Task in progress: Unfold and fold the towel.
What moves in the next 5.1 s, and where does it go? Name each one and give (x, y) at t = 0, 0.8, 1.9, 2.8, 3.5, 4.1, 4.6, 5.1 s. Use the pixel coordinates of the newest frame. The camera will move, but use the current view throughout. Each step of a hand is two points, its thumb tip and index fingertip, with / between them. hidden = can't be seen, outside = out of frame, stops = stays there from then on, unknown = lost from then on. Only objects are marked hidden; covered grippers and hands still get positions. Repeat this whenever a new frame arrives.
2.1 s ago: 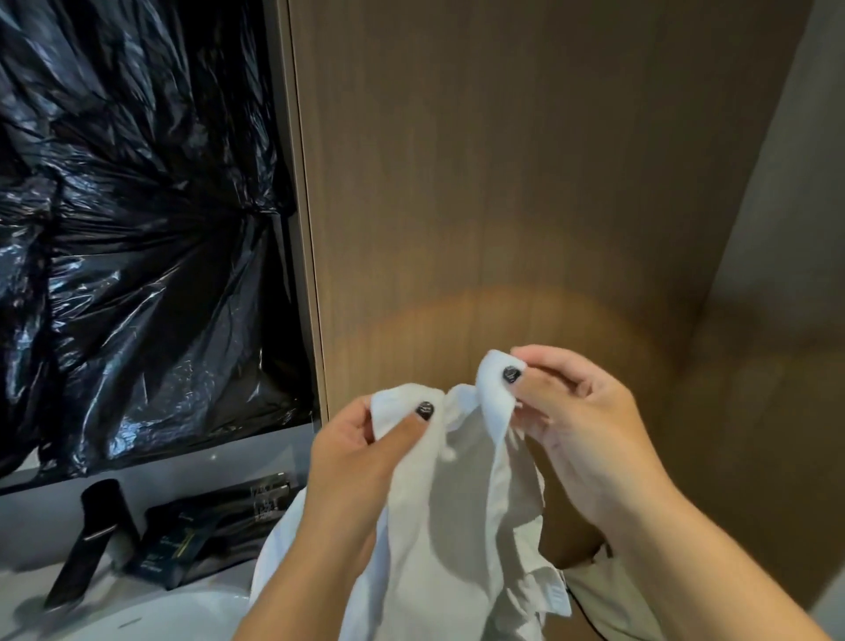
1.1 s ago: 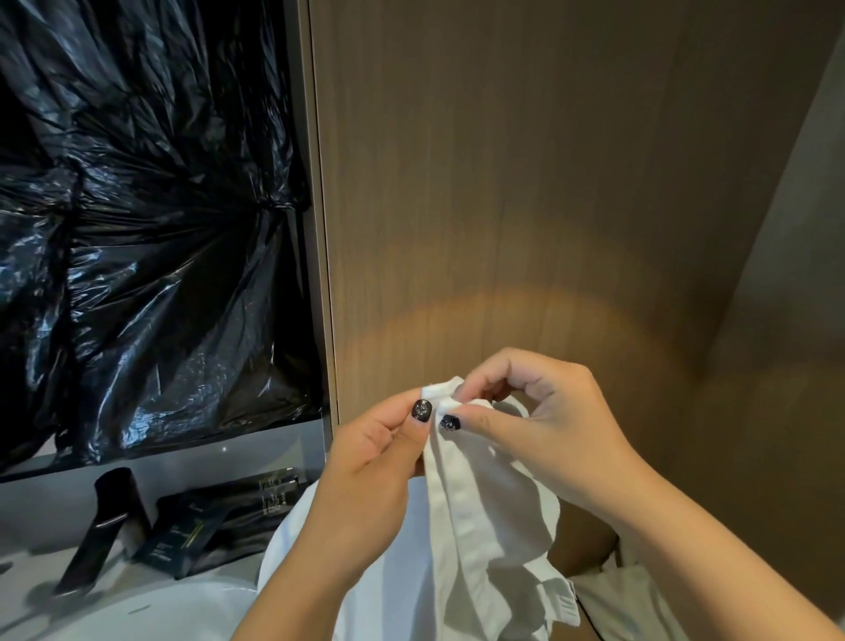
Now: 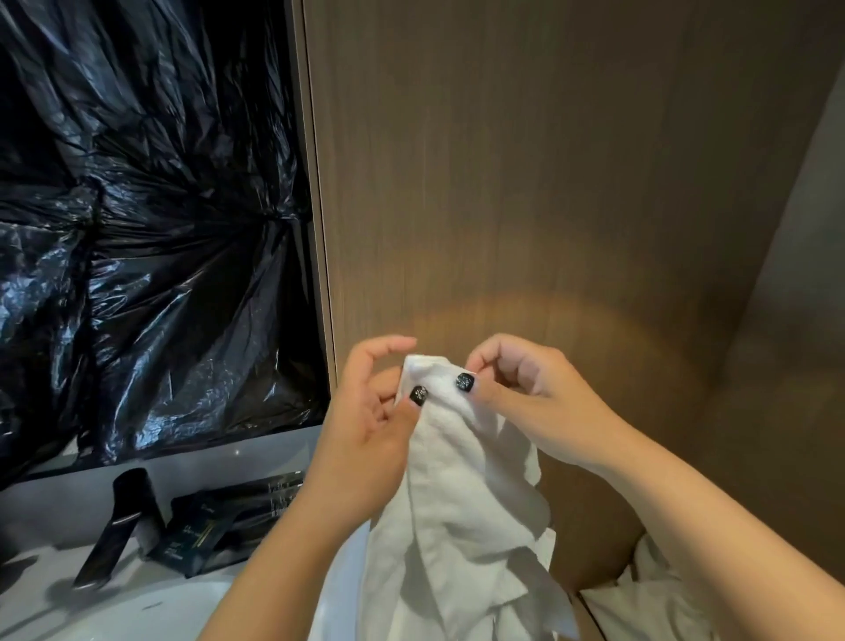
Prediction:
white hand towel: (456, 515) (426, 463) outside outside outside outside (419, 631) (411, 615)
left hand: (423, 392)/(425, 347) (346, 257)/(361, 235) (21, 323)/(29, 292) outside/(7, 582) outside (267, 547)/(231, 558) (299, 486)/(293, 489) (387, 522)/(378, 474)
right hand: (463, 378)/(467, 388) (548, 399)/(580, 411) outside/(709, 608) outside outside (618, 492)/(622, 485) (502, 435)/(526, 439) (424, 513)/(439, 470)

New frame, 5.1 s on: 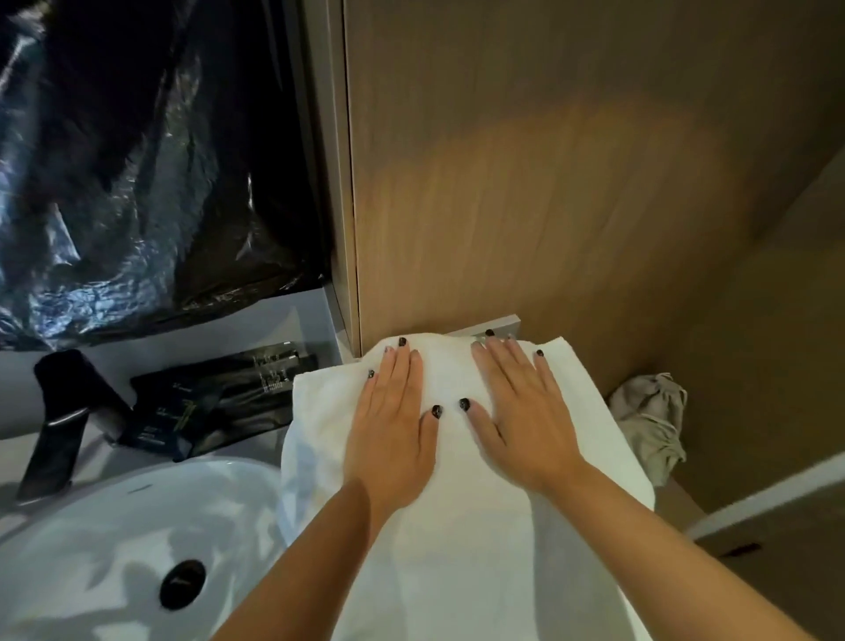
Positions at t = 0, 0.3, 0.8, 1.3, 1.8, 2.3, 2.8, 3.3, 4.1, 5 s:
white hand towel: (465, 502) (467, 516) (480, 571) (490, 556) (468, 560) (461, 561) (452, 563) (461, 570) outside (530, 595)
left hand: (428, 407)/(408, 352) (423, 423)/(410, 365) outside outside outside outside outside outside outside (283, 567)/(273, 585)
right hand: (471, 395)/(481, 345) (470, 392)/(495, 339) (422, 540)/(437, 462) outside outside outside outside outside outside (767, 544)/(738, 526)

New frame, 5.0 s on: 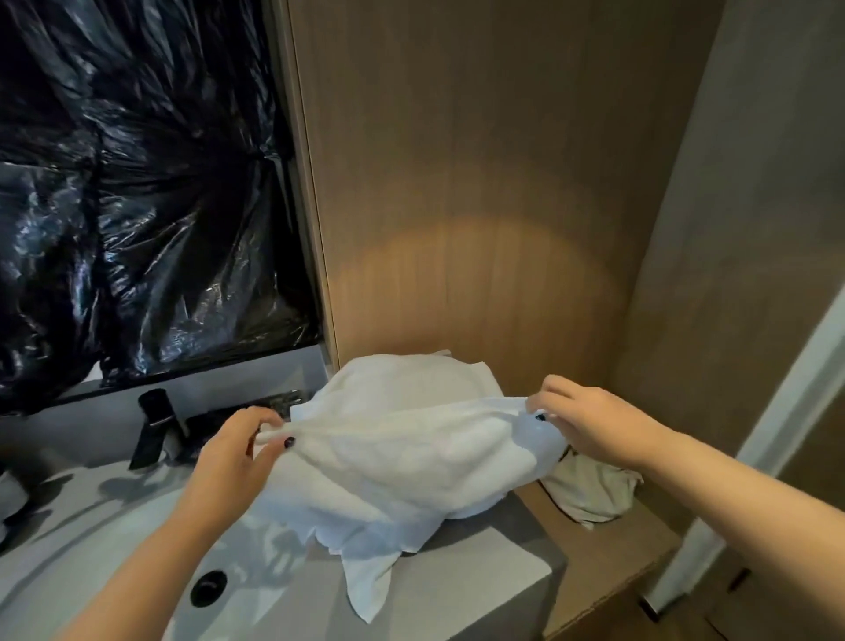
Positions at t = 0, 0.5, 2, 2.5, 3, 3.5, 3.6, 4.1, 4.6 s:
white hand towel: (412, 449) (399, 451) (392, 434) (397, 428) (380, 608) (383, 619) (378, 616) stops
left hand: (288, 440)/(284, 431) (288, 438)/(291, 431) (285, 418)/(288, 407) (278, 405)/(263, 416) (226, 552)/(222, 559) (263, 578)/(254, 561) (276, 574)/(265, 545) (329, 636)/(320, 581) outside/(323, 578)
right hand: (548, 425)/(525, 413) (522, 382)/(524, 393) (480, 369)/(483, 368) (533, 373)/(543, 369) (506, 484)/(513, 478) (472, 509)/(469, 506) (467, 512)/(458, 501) (356, 632)/(352, 576) (396, 595)/(407, 531)

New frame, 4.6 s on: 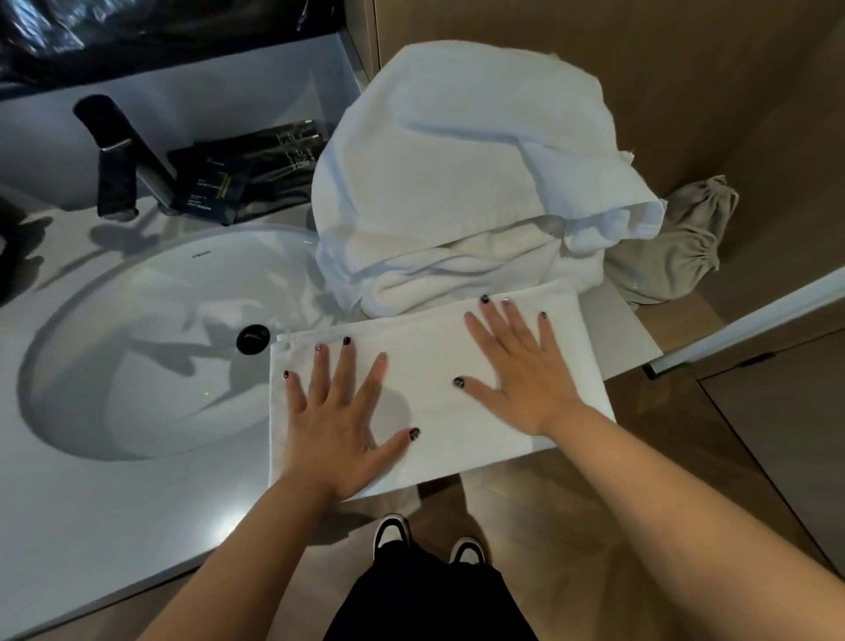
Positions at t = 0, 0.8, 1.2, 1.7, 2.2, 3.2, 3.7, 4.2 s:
white hand towel: (438, 394) (430, 394) (427, 391) (429, 401) (443, 394) (433, 349) (436, 365) (449, 359)
left hand: (407, 422)/(378, 353) (495, 427)/(497, 360) (539, 434)/(534, 362) (476, 493)/(524, 410) (357, 493)/(422, 422) (285, 338)/(278, 335) (301, 334)/(284, 334) (393, 349)/(371, 300)
right hand: (463, 376)/(474, 311) (611, 403)/(617, 391) (589, 423)/(619, 439) (600, 401)/(616, 388) (618, 403)/(588, 387) (589, 322)/(584, 327) (584, 334)/(585, 346) (562, 325)/(582, 302)

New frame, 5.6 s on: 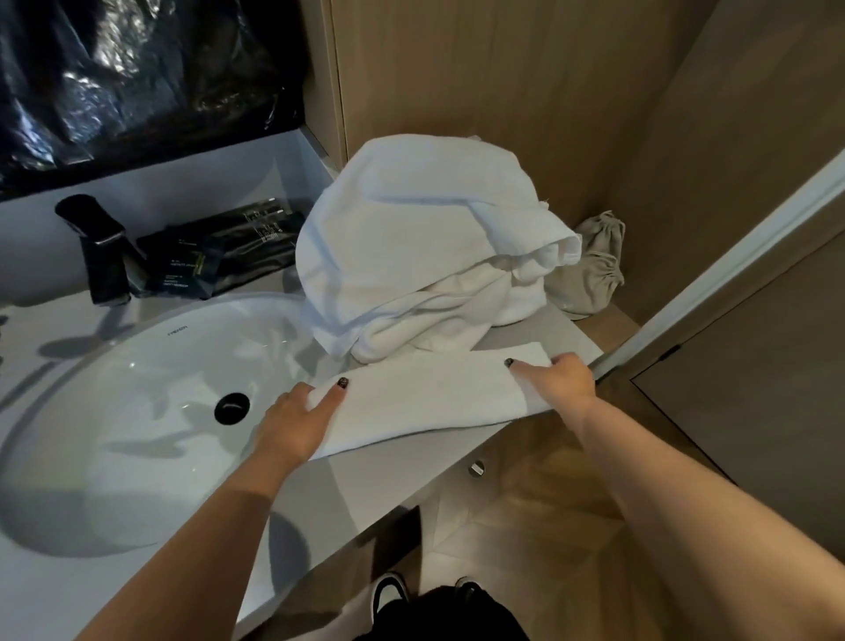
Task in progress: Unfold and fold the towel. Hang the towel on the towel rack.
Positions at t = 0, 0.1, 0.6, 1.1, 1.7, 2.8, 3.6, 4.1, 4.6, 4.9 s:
white hand towel: (429, 394) (429, 403) (415, 388) (497, 295) outside outside hidden hidden hidden hidden
left hand: (345, 378)/(317, 395) (339, 383)/(310, 403) (329, 397)/(300, 384) (547, 195)/(532, 129) outside unknown
right hand: (512, 361)/(548, 364) (504, 369)/(545, 378) (501, 312)/(526, 310) (587, 101)/(617, 48) outside unknown

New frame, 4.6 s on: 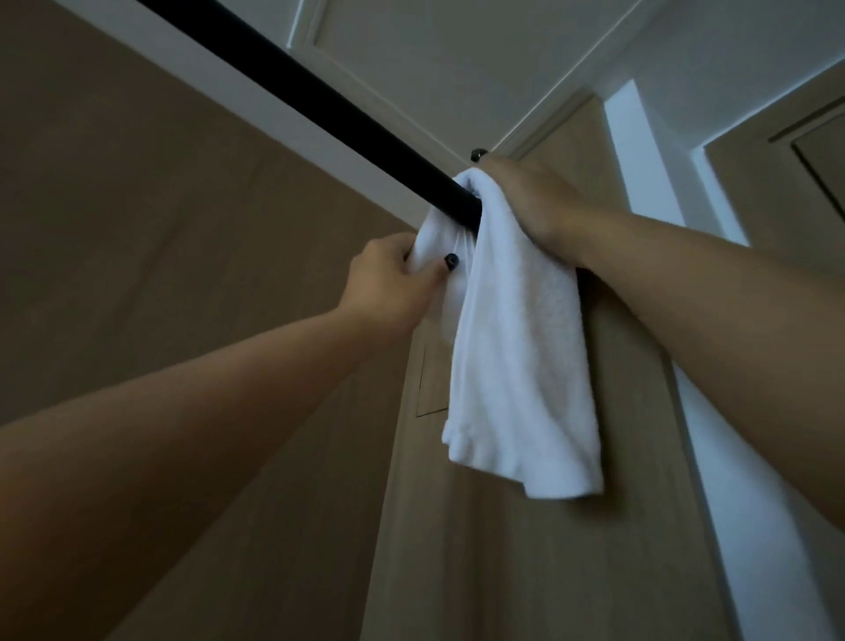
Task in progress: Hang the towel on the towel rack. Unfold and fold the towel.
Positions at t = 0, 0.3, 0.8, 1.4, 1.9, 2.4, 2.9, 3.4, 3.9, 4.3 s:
white hand towel: (508, 324) (529, 292) (499, 273) (503, 277) (504, 282) (514, 267) (484, 305) (484, 305) (484, 305) hidden
left hand: (448, 255)/(438, 267) (451, 308)/(446, 316) (488, 327)/(499, 319) (510, 333)/(488, 321) (469, 319)/(445, 332) (504, 308)/(444, 307) (268, 458)/(238, 327) unknown
right hand: (471, 197)/(476, 237) (513, 231)/(500, 203) (545, 255)/(535, 246) (531, 292)/(477, 327) (512, 314)/(484, 347) (565, 346)/(542, 370) (491, 598)/(523, 443) unknown

